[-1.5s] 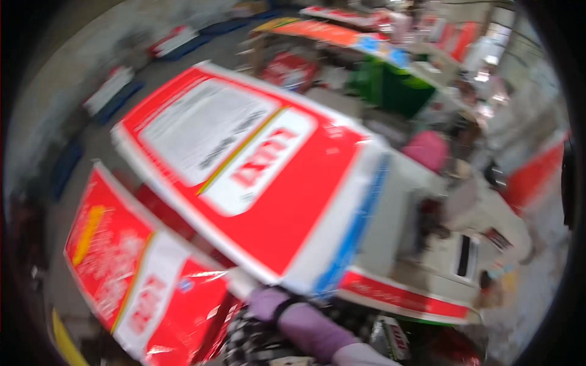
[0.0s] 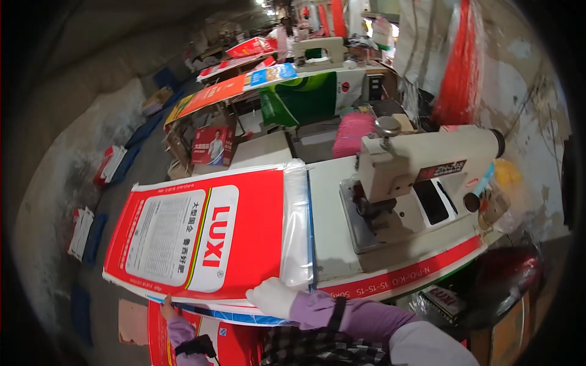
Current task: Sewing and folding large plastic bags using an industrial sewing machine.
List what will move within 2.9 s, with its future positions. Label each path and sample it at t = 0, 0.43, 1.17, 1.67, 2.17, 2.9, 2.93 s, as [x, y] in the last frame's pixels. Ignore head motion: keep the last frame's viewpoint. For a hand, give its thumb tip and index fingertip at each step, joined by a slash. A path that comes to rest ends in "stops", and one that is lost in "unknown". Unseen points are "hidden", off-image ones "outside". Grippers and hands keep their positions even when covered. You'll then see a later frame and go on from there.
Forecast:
red LUXI plastic bag with clear liner: [206, 233] [225, 239] [218, 237] [217, 242] [230, 239] [224, 244] [227, 242]
left hand: [168, 294]/[168, 295] [177, 294]/[168, 294] [311, 284]/[306, 284] [289, 279]/[290, 278] [311, 291]/[312, 290] [288, 292]/[290, 293] [292, 294]/[294, 296]
right hand: [262, 301]/[262, 298] [299, 324]/[291, 316] [343, 312]/[344, 301] [305, 285]/[306, 283] [315, 283]/[312, 294] [319, 298]/[326, 288] [309, 307]/[315, 289]

